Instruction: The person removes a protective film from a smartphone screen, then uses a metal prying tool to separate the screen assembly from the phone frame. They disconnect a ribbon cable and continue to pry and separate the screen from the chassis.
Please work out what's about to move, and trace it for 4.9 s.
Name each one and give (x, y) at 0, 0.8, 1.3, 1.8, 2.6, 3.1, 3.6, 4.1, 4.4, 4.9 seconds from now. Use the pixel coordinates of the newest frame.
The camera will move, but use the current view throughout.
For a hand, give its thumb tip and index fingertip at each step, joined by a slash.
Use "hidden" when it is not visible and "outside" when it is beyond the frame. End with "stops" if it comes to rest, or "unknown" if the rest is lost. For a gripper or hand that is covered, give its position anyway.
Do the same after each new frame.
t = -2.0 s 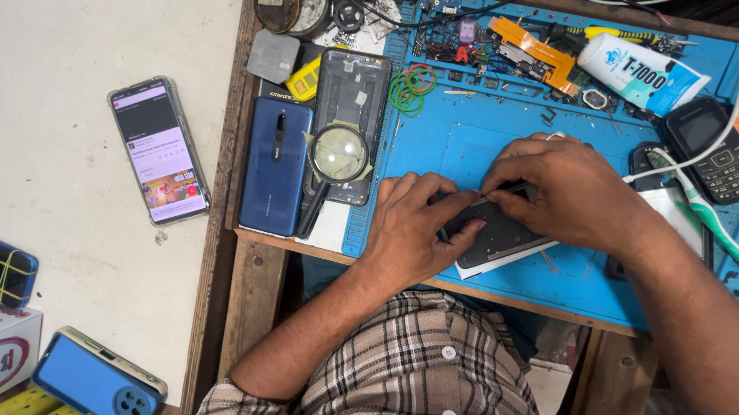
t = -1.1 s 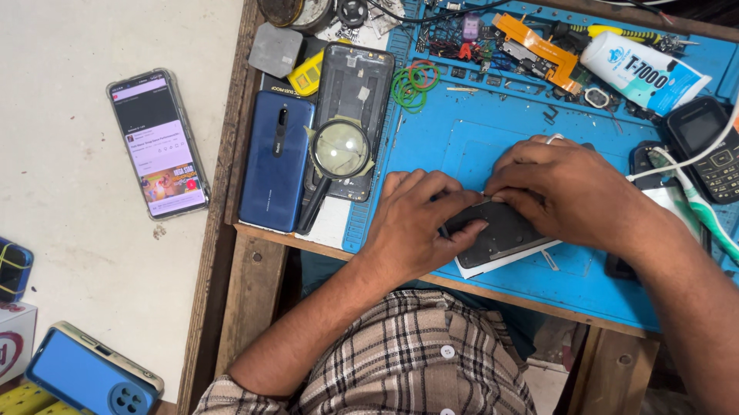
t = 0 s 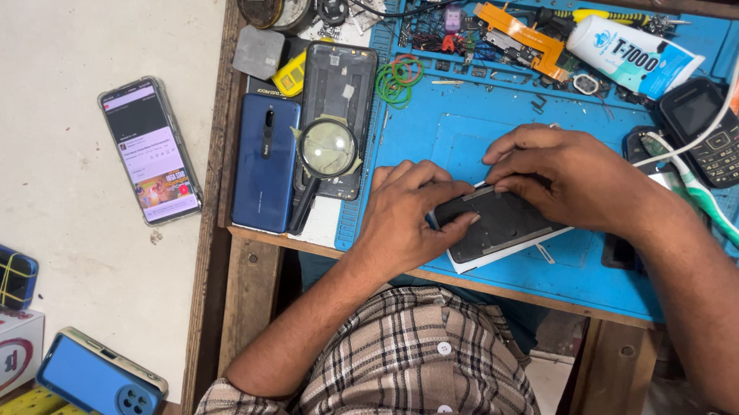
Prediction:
black disassembled smartphone with screen assembly: (497, 218) (504, 217) (508, 219) (499, 214) (499, 206) (513, 202) (506, 204) (512, 196) (543, 187) (547, 184)
left hand: (472, 225)/(468, 192) (461, 202)/(468, 191) (465, 202)/(472, 191) (464, 203)/(469, 188) (456, 243)/(467, 184) (462, 212)/(470, 179) (482, 211)/(478, 185) (480, 199)/(479, 175) (479, 191)/(475, 163) (482, 191)/(477, 167)
right hand: (506, 191)/(494, 182) (497, 191)/(493, 182) (500, 196)/(496, 185) (493, 197)/(489, 188) (508, 196)/(509, 182) (520, 201)/(532, 194) (518, 201)/(523, 201) (531, 193)/(533, 194) (513, 225)/(514, 216) (495, 211)/(504, 208)

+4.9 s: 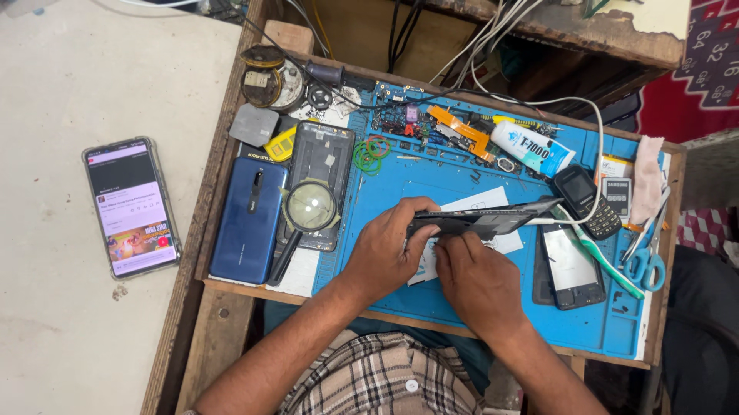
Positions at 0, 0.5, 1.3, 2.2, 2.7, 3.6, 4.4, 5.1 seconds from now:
black disassembled smartphone with screen assembly: (480, 219) (480, 232) (481, 230) (492, 222) (481, 221) (472, 223) (468, 232) (470, 221)
left hand: (434, 227)/(430, 208) (435, 244)/(440, 226) (437, 243)/(440, 226) (441, 234)/(449, 224) (436, 239)/(451, 231) (452, 251)/(451, 240) (448, 258)/(445, 249) (450, 226)/(452, 212)
right hand: (439, 252)/(445, 249) (497, 239)/(506, 235) (554, 244)/(573, 237) (545, 248)/(546, 232) (509, 244)/(509, 233) (470, 249)/(469, 236) (468, 253)/(476, 245) (472, 225)/(472, 219)

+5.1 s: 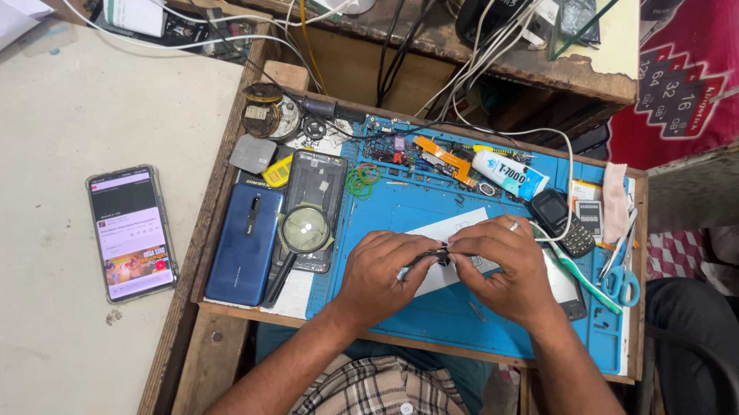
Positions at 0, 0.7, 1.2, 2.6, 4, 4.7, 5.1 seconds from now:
black disassembled smartphone with screen assembly: (453, 254) (446, 255) (444, 254) (446, 254) (443, 251) (444, 255) (438, 259)
left hand: (434, 259)/(435, 246) (433, 260)/(434, 247) (434, 259)/(434, 247) (423, 262)/(432, 251) (427, 259)/(432, 254) (424, 257)/(427, 246) (424, 260)/(420, 244)

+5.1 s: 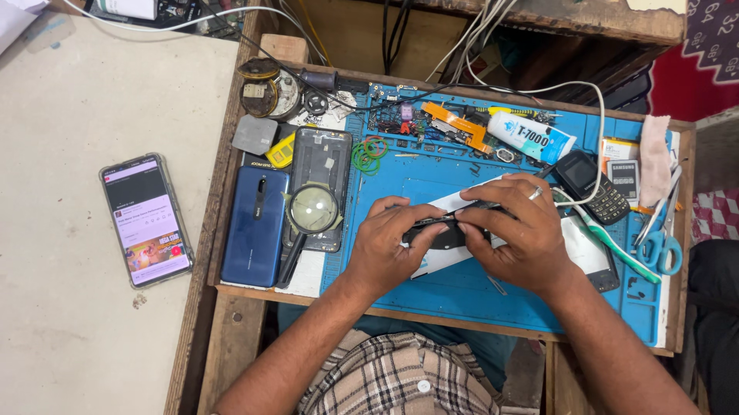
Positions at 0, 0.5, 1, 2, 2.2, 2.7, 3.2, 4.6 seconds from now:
black disassembled smartphone with screen assembly: (457, 228) (449, 238) (445, 234) (458, 230) (466, 247) (464, 243) (459, 241) (452, 243)
left hand: (443, 229)/(437, 213) (441, 231)/(436, 218) (437, 232)/(435, 222) (436, 230)/(442, 225) (428, 235)/(446, 232) (437, 237)/(439, 227) (441, 236)/(441, 222) (425, 244)/(435, 223)
right hand: (465, 222)/(466, 218) (461, 229)/(450, 220) (454, 235)/(449, 223) (462, 225)/(464, 216) (467, 218)/(472, 211) (461, 230)/(467, 220) (459, 227)/(464, 219) (460, 228)/(460, 212)

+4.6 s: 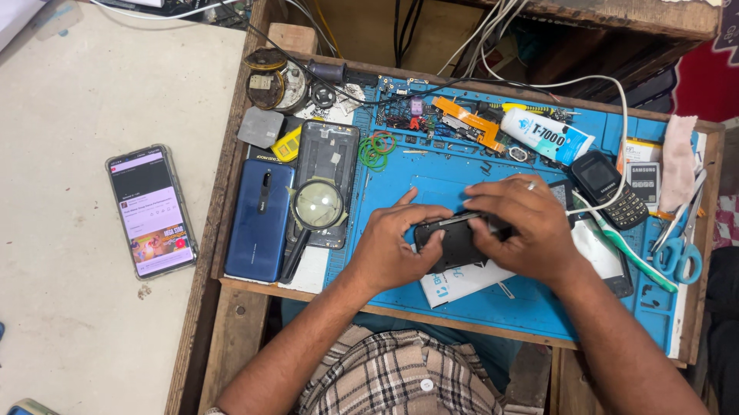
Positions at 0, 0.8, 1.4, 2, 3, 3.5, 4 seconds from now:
right hand: (474, 223)/(474, 206) (463, 227)/(464, 218) (459, 225)/(458, 218) (457, 227)/(461, 219) (463, 226)/(465, 216) stops

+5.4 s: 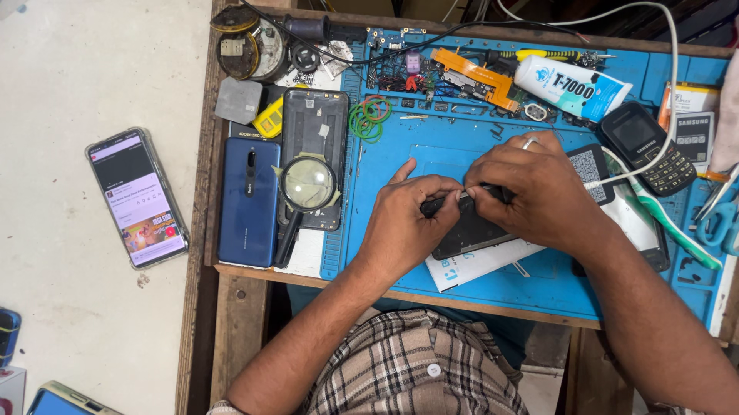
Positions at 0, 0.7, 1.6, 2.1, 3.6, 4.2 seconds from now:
right hand: (472, 198)/(472, 189) (477, 201)/(476, 193) (477, 195)/(482, 189) (470, 194)/(474, 184) (489, 196)/(476, 178) (483, 200)/(477, 187)

